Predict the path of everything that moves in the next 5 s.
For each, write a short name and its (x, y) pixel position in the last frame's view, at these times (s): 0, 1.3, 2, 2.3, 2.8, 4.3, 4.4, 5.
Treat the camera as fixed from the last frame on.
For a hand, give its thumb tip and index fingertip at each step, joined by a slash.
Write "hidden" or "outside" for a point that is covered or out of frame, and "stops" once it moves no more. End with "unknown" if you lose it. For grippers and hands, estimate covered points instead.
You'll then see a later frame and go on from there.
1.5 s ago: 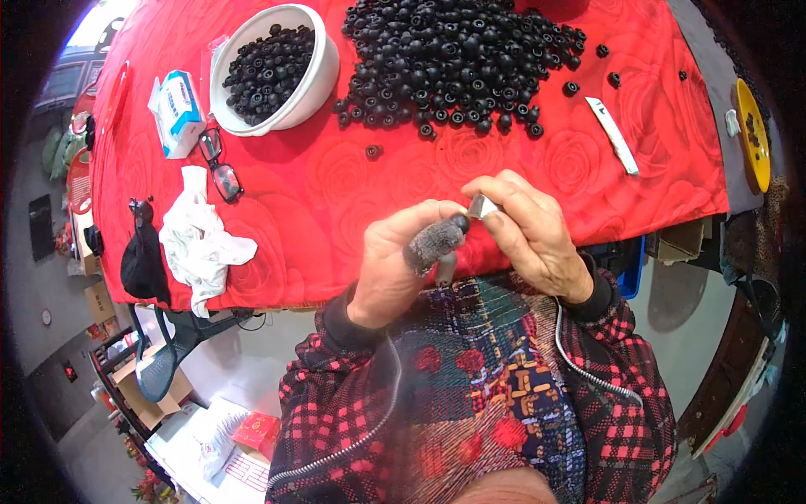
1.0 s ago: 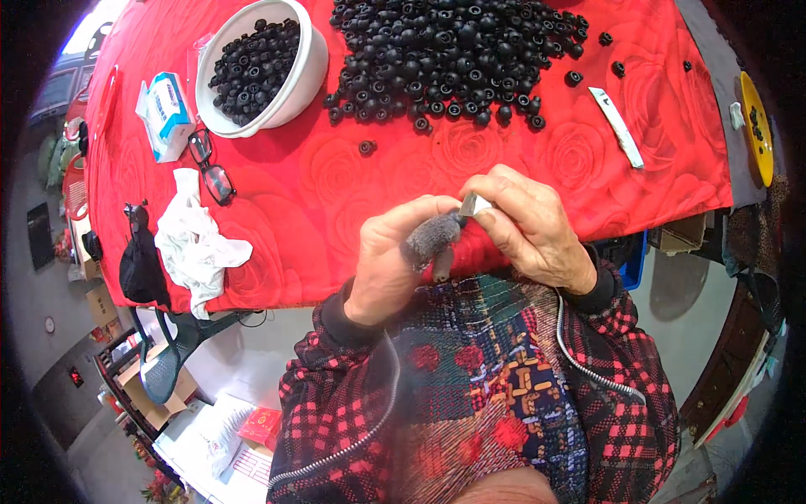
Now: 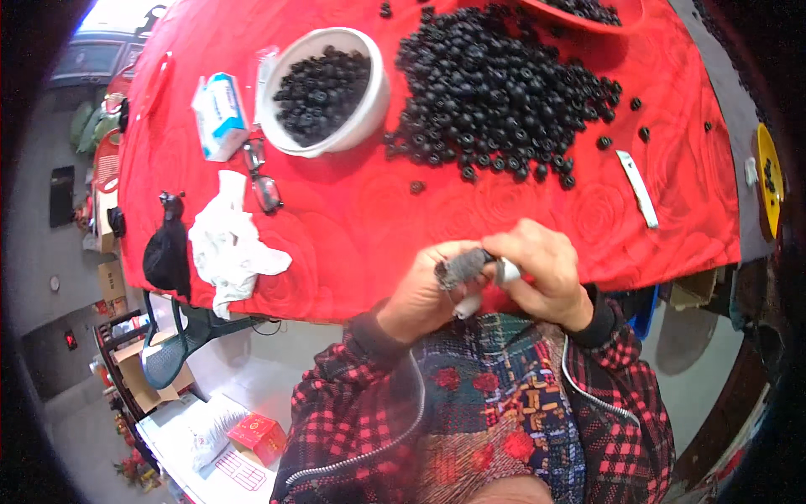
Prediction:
white utility knife: (506, 271) (524, 244) (521, 272) (525, 296) (515, 260) (506, 257) (507, 256) (524, 251)
black plastic bead: (417, 188) (422, 182) (491, 263) (495, 277) (493, 276) (493, 270) (493, 268) (484, 251)
left hand: (475, 265)/(489, 253) (431, 186)/(418, 177) (476, 265)/(494, 259) (487, 278)/(500, 272) (477, 282)/(495, 267) (476, 269)/(493, 259) (475, 269)/(492, 259) (471, 262)/(479, 242)
right hand: (498, 272)/(490, 243) (509, 239)/(513, 228) (491, 278)/(490, 255) (492, 294)/(494, 270) (517, 271)/(510, 246) (509, 269)/(505, 249) (508, 267)/(505, 249) (499, 273)/(502, 246)

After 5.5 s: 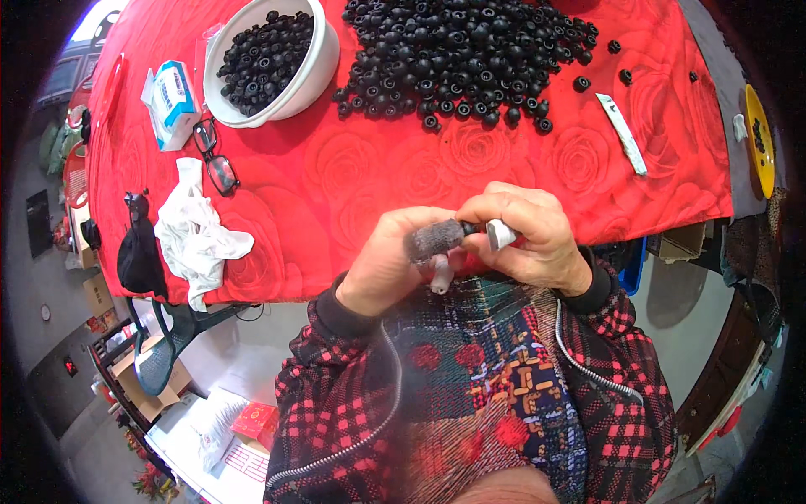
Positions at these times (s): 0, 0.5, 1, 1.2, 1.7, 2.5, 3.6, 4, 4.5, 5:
white utility knife: (500, 234) (508, 270) (480, 205) (479, 203) (475, 202) (496, 209) (483, 241) (460, 250) (461, 232) (462, 220)
black plastic bead: (469, 228) (464, 223) (464, 221) (465, 218) (460, 215) (443, 196) (449, 258) (448, 268) (449, 252) (450, 239)
left hand: (444, 224)/(465, 229) (442, 219)/(469, 214) (438, 228)/(461, 205) (434, 227)/(458, 205) (434, 219)/(458, 203) (413, 198)/(446, 192) (443, 272)/(451, 247) (436, 280)/(451, 260) (431, 257)/(453, 242) (433, 245)/(451, 237)
right hand: (469, 249)/(464, 218) (476, 245)/(477, 216) (487, 213)/(476, 192) (484, 213)/(475, 190) (480, 214)/(473, 192) (487, 227)/(482, 200) (481, 256)/(463, 223) (470, 262)/(455, 239) (469, 246)/(455, 224) (468, 232)/(455, 214)

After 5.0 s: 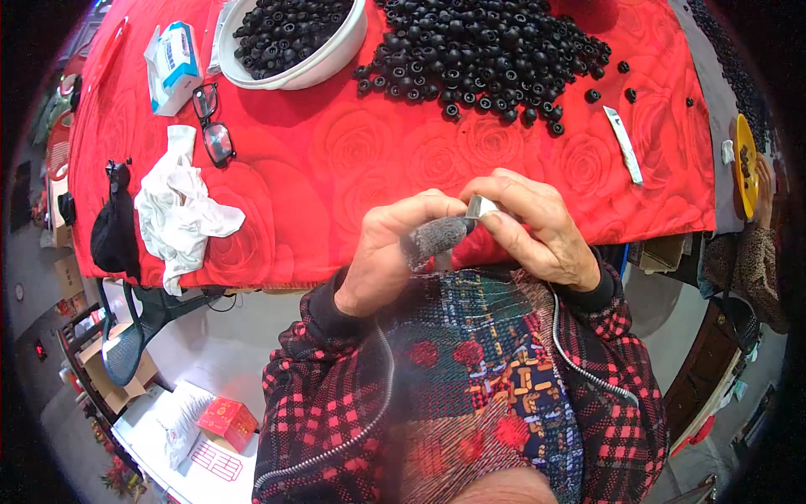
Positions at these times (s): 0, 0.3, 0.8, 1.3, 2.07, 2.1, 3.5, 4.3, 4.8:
white utility knife: (481, 207) (480, 207) (495, 244) (525, 241) (502, 236) (501, 231) (499, 201) (515, 204) (516, 241)
black plastic bead: (469, 224) (465, 217) (473, 217) (466, 214) (473, 207) (471, 204) hidden hidden hidden
black plastic bead: (451, 112) (451, 112) (451, 112) (451, 112) (451, 112) (451, 112) hidden (470, 199) (475, 229)
left hand: (453, 228)/(468, 223) (450, 220)/(468, 214) (458, 230)/(472, 207) (460, 231)/(464, 206) (442, 208)/(468, 202) (442, 206)/(470, 203) (464, 118)/(434, 113) (447, 189)/(470, 184) (467, 255)/(481, 238)
right hand: (487, 219)/(475, 200) (486, 223)/(475, 201) (471, 241)/(473, 203) (483, 237)/(490, 218) (478, 220)/(474, 193) (479, 220)/(477, 193) (489, 202)/(489, 185) (482, 211)/(480, 183) (472, 248)/(478, 219)

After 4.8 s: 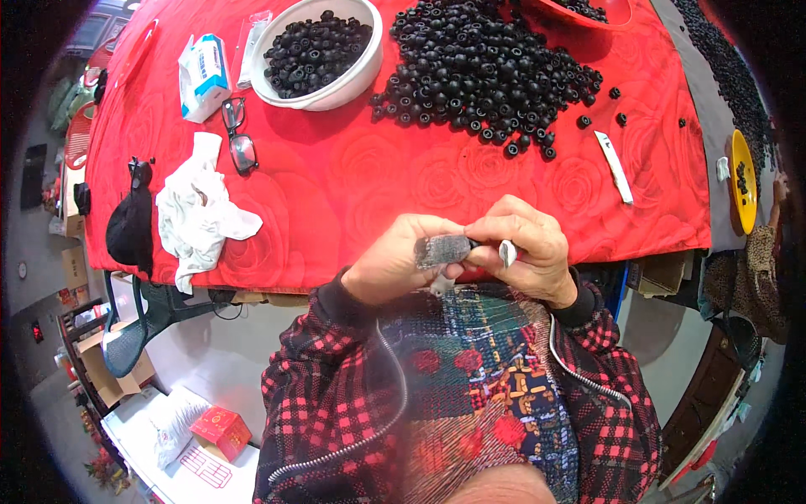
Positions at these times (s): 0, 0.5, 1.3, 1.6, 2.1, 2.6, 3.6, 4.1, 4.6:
white utility knife: (508, 252) (519, 277) (511, 227) (495, 214) (493, 211) (491, 215) (492, 213) (515, 200) (507, 250)
black plastic bead: (472, 243) (479, 250) (472, 231) (477, 228) (478, 223) (476, 226) (480, 222) (463, 193) (475, 239)
left hand: (463, 266)/(477, 251) (469, 240)/(481, 246) (464, 241)/(478, 222) (467, 240)/(479, 220) (465, 231)/(480, 213) (461, 232)/(477, 216) (464, 224)/(481, 217) (454, 211)/(458, 191) (463, 242)/(472, 235)
right hand: (468, 258)/(472, 231) (474, 267)/(481, 238) (509, 240)/(504, 208) (499, 226)/(497, 202) (496, 221)/(494, 200) (496, 225)/(493, 201) (496, 223)/(492, 207) (498, 217)/(496, 196) (473, 253)/(474, 232)

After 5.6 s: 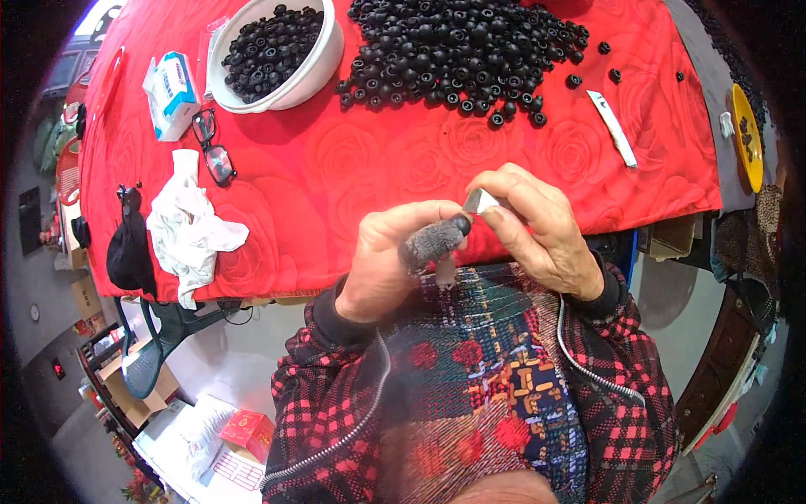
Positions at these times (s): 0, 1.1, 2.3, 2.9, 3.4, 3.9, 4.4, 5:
white utility knife: (481, 202) (472, 200) (460, 184) (461, 191) (464, 186) (451, 250) (463, 227) (496, 216)
black plastic bead: (461, 224) (457, 217) (444, 204) (444, 204) (448, 204) (432, 190) (445, 209) (445, 208)
left hand: (445, 231)/(462, 213) (436, 217)/(460, 203) (423, 204)/(447, 193) (421, 204)/(445, 190) (427, 206)/(448, 190) (420, 198)/(443, 191) (428, 203)/(453, 209) (431, 221)/(439, 199)
right hand: (489, 214)/(480, 192) (480, 214)/(474, 193) (469, 194)/(461, 178) (468, 202)/(462, 185) (471, 199)/(465, 182) (469, 246)/(462, 229) (457, 234)/(459, 198) (468, 226)/(466, 204)

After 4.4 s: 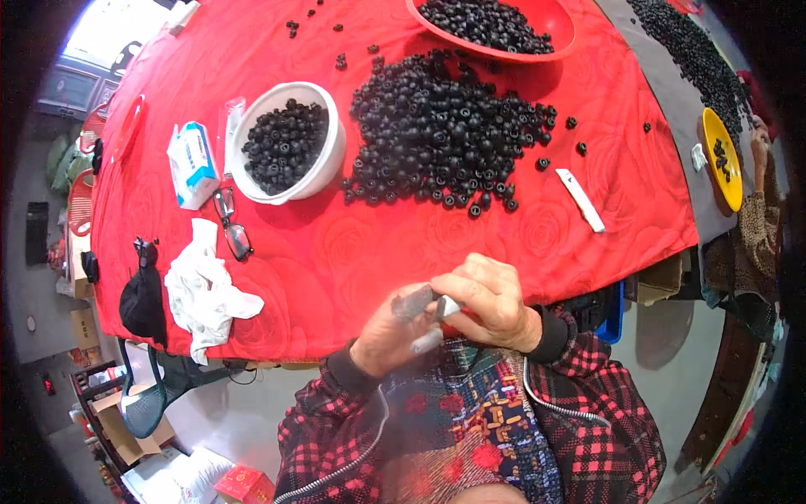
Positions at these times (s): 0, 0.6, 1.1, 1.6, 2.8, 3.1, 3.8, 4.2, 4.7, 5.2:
white utility knife: (446, 306) (473, 296) (465, 290) (480, 325) (470, 279) (459, 275) stops
black plastic bead: (432, 292) (431, 291) (435, 293) (447, 322) (441, 289) stops
left hand: (418, 287)/(439, 291) (420, 303)/(426, 283) (427, 304)/(423, 280) (440, 317)/(452, 319) (428, 295)/(441, 278) stops
right hand: (442, 312)/(441, 284) (450, 305)/(448, 289) (439, 307)/(439, 285) (449, 334)/(444, 314) (475, 288)/(465, 261) (463, 283)/(459, 262) stops

